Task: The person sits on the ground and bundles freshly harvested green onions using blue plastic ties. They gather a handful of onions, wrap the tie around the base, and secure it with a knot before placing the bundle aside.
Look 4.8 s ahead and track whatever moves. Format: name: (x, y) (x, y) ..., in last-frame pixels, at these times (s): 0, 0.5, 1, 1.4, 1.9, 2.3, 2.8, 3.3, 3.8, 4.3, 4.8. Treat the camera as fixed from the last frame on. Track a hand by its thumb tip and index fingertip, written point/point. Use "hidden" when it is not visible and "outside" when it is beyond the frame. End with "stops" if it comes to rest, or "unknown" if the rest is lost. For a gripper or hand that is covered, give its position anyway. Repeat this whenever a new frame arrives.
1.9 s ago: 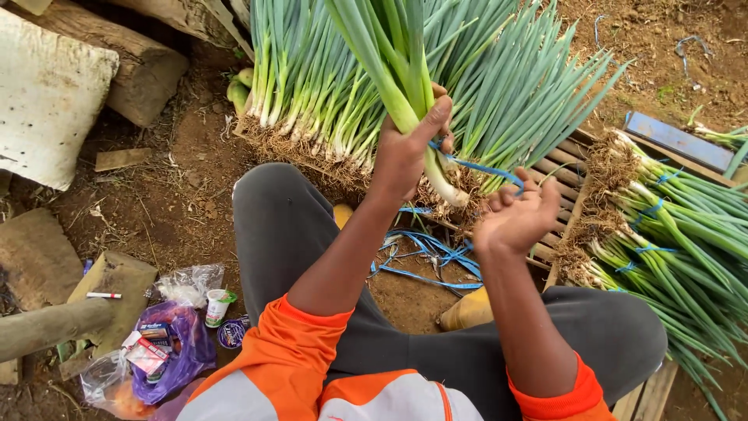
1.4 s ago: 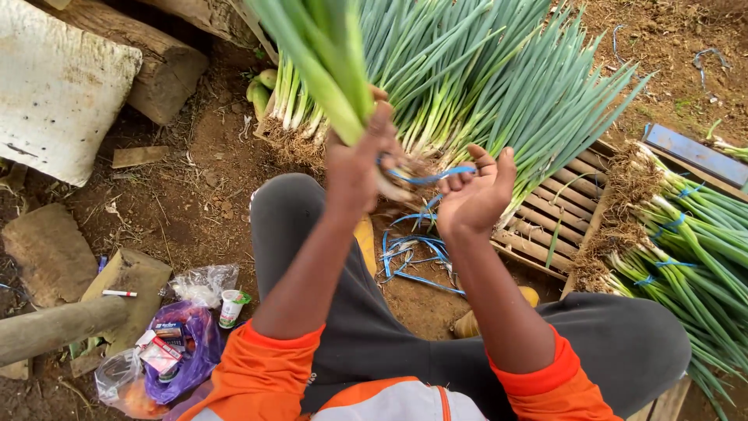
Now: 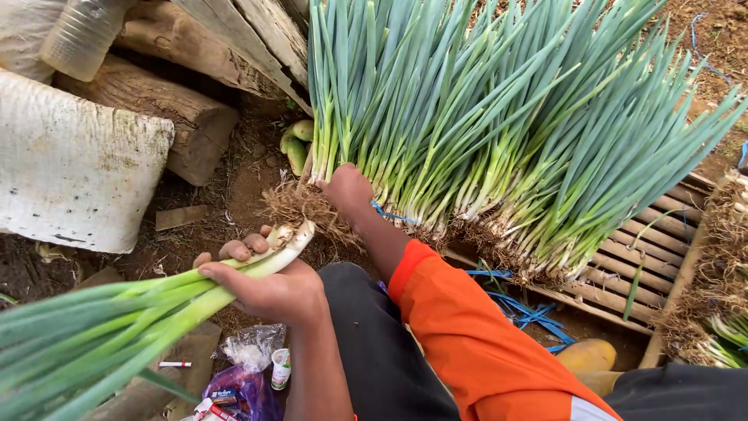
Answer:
bunch of green onions: (123, 316) (137, 286) (125, 289) (133, 274) (201, 243) (444, 184) (680, 197) (684, 182) (600, 175) (628, 199) (676, 232)
blue plastic tie: (390, 215) (413, 221) (419, 220) hidden hidden hidden hidden hidden (699, 351) (652, 284) (669, 309)
single green onion: hidden hidden (400, 119) (406, 123) (589, 151) outside hidden hidden hidden hidden hidden
left hand: (201, 267)/(206, 252) (209, 250)/(214, 236) (209, 246)/(215, 233) (219, 236)/(226, 224) (330, 238)/(327, 222) (561, 296)/(564, 260) (690, 331)/(649, 272) (685, 288)/(624, 264) (605, 244)/(599, 250) (632, 289)/(604, 270) (643, 321)/(614, 309)
right hand: (314, 187)/(341, 186) (374, 201)/(380, 197) (377, 192)/(386, 187) (385, 177)/(388, 189) (551, 250)/(540, 221) (717, 345)/(746, 314) (687, 370)/(718, 333) (638, 339)/(655, 294) (729, 332)/(719, 312) (662, 295)/(658, 278) (652, 299)/(644, 293)

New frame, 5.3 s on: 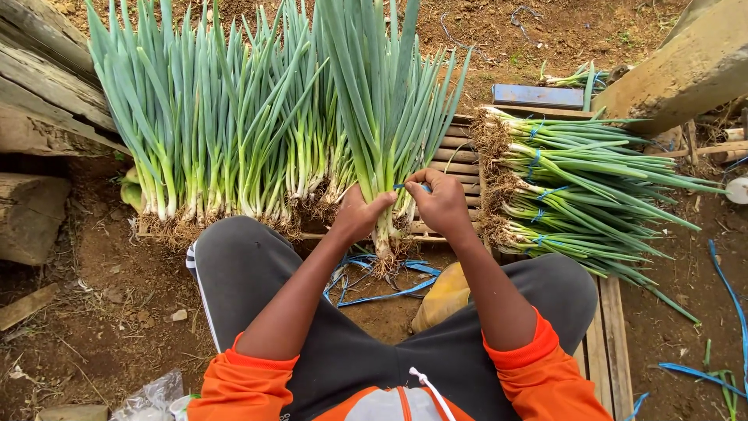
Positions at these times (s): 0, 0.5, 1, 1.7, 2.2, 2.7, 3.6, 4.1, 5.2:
bunch of green onions: (376, 134) (361, 128) (296, 119) (315, 127) (306, 155) (272, 177) (352, 152) (385, 152) (372, 155)
blue plastic tie: (401, 186) (416, 191) (383, 171) (384, 170) (381, 195) (376, 204) (376, 218) (376, 225) (385, 203)
left hand: (392, 196)/(372, 190) (396, 181)/(392, 182) (372, 171)/(380, 166) (377, 164)/(401, 179) (369, 191)/(400, 201) (363, 208)/(385, 208) (405, 227)/(405, 202) (397, 225)/(393, 200) (386, 202)/(368, 205)
right hand: (408, 188)/(404, 185) (400, 187)/(397, 185) (388, 197)/(385, 179) (376, 204)/(365, 188) (381, 239)/(374, 210) (385, 239)/(389, 227) (384, 218)/(396, 235) (391, 215)/(402, 229) (394, 201)/(387, 199)

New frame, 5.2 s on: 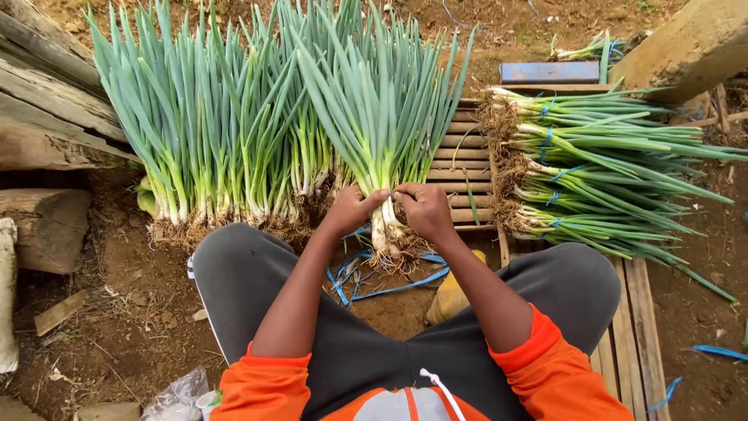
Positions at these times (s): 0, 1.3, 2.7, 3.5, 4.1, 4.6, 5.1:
bunch of green onions: (374, 146) (358, 156) (360, 157) (363, 160) (359, 164) (361, 159) (369, 160)
blue plastic tie: (390, 194) (359, 212) (370, 190) (379, 185) hidden hidden (386, 185)
left hand: (391, 192)/(374, 197) (366, 213)/(362, 204) (378, 192)/(377, 207) (362, 214)/(369, 199) (377, 204)/(379, 204) (371, 195)/(378, 188) (377, 217)/(376, 198)
right hand: (399, 192)/(392, 190) (380, 198)/(377, 209) (375, 204)/(374, 195) (376, 196)/(378, 194) (369, 217)/(368, 217) (367, 214)/(363, 211) (374, 203)/(374, 199)

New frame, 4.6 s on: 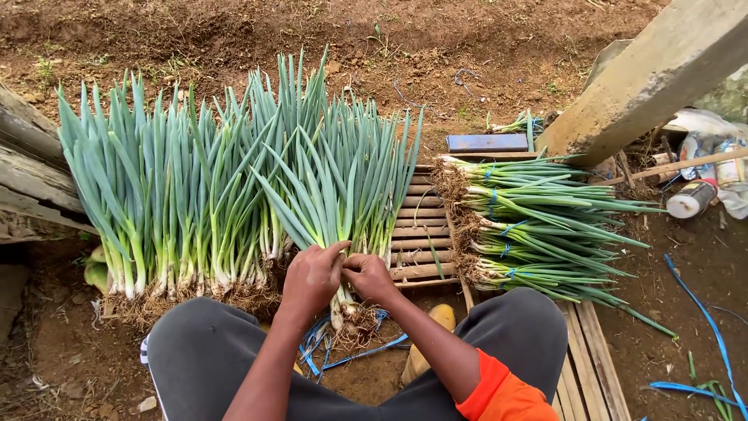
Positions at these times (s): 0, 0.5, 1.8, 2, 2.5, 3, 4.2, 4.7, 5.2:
blue plastic tie: hidden (354, 246) (357, 241) (358, 241) (359, 257) (353, 261) stops
left hand: (341, 257)/(346, 249) (347, 277)/(345, 259) (347, 265)/(342, 268) (346, 263)/(345, 267) (349, 270)/(346, 272) (346, 261)/(342, 263) (348, 253)/(341, 259) (346, 254)/(342, 263) (336, 255)/(334, 262)
right hand: (337, 275)/(332, 273) (343, 264)/(342, 260) (352, 259)/(349, 263) (353, 253)/(350, 260) (358, 253)/(359, 254) (355, 262)/(351, 238) (352, 266)/(356, 265) (370, 250)/(366, 257) (373, 252)/(360, 253)

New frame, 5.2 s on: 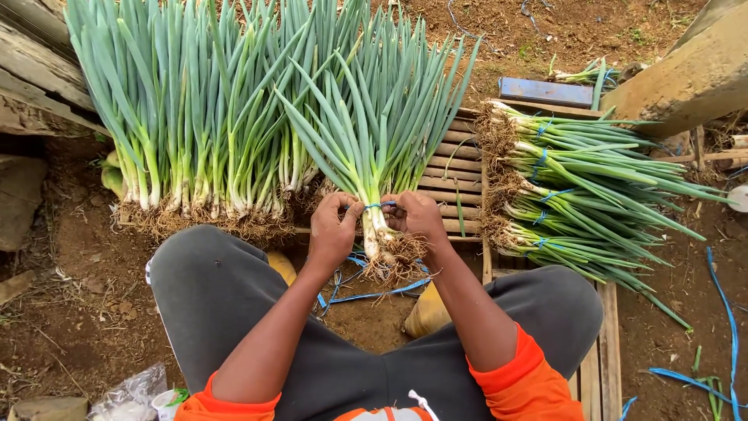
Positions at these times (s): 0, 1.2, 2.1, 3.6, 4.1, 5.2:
bunch of green onions: (361, 158) (367, 169) (361, 172) (366, 166) (368, 166) (376, 169)
left hand: (361, 201)/(357, 208) (375, 221)/(372, 219) (371, 211)/(366, 214) (384, 211)/(371, 211) (379, 207)/(373, 213) (380, 220)/(379, 217)
right hand: (400, 203)/(386, 201) (383, 213)/(384, 195) (368, 223)/(366, 216) (380, 210)/(377, 206) (377, 216)/(371, 212) (383, 214)/(386, 210)

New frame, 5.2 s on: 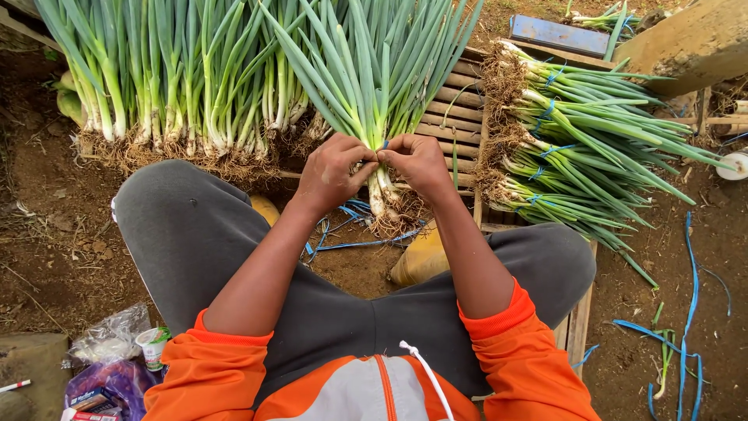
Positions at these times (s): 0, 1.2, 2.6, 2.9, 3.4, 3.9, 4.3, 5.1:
blue plastic tie: (385, 146) (384, 167) hidden hidden hidden (371, 159) stops
right hand: (377, 157)/(381, 153) (385, 153)/(383, 153) (378, 149)/(375, 151) (377, 145)/(374, 148) (371, 152)/(364, 155) (377, 153)/(367, 150) (389, 149)/(385, 147) (389, 153)/(396, 150)

